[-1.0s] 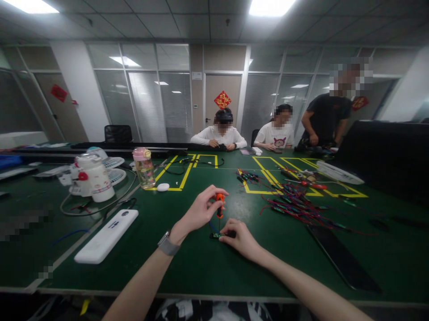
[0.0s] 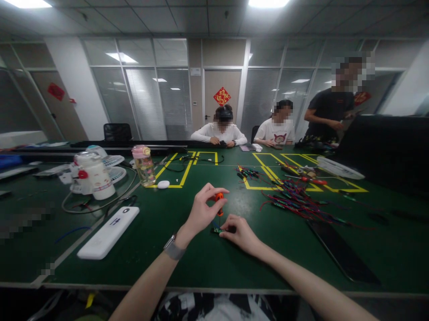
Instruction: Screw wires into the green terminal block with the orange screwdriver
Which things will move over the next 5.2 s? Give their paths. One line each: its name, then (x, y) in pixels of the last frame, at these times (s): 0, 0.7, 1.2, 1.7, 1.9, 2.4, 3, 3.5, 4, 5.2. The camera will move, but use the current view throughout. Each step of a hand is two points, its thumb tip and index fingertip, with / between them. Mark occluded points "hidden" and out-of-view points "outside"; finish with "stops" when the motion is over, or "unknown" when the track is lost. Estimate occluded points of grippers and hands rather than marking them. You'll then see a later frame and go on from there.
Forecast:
left hand: (225, 199)/(229, 193) (221, 197)/(228, 188) (223, 198)/(223, 187) (224, 199)/(226, 189) (225, 200)/(229, 191) (219, 197)/(222, 183) (221, 196)/(222, 185) (217, 195)/(220, 182) (218, 194)/(220, 186) (225, 195)/(226, 187)
right hand: (221, 234)/(221, 234) (221, 234)/(221, 233) (222, 234)/(216, 224) (221, 235)/(216, 229) stops

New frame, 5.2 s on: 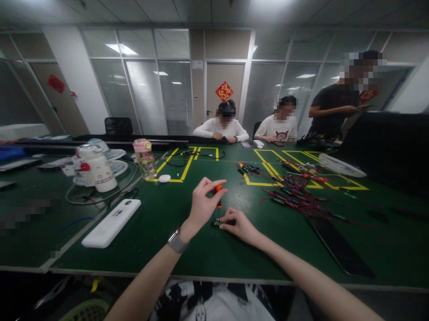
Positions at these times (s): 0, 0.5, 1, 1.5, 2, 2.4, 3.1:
left hand: (225, 189)/(227, 181) (223, 188)/(232, 184) (227, 193)/(232, 188) (226, 191)/(226, 185) (219, 188)/(222, 184) (220, 190)/(216, 189) (212, 185)/(218, 184)
right hand: (219, 226)/(216, 223) (220, 227)/(216, 222) (221, 226)/(225, 225) stops

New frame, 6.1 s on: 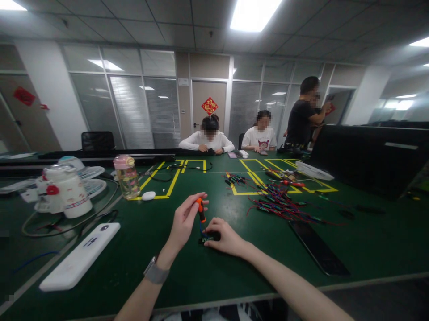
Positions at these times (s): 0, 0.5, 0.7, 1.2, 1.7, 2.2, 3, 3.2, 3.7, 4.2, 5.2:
left hand: (199, 203)/(205, 194) (201, 203)/(207, 194) (203, 203)/(208, 195) (206, 205)/(208, 200) (208, 206)/(212, 202) (204, 204)/(211, 200) (203, 202)/(208, 193) (205, 203)/(206, 199) (203, 202)/(208, 194) stops

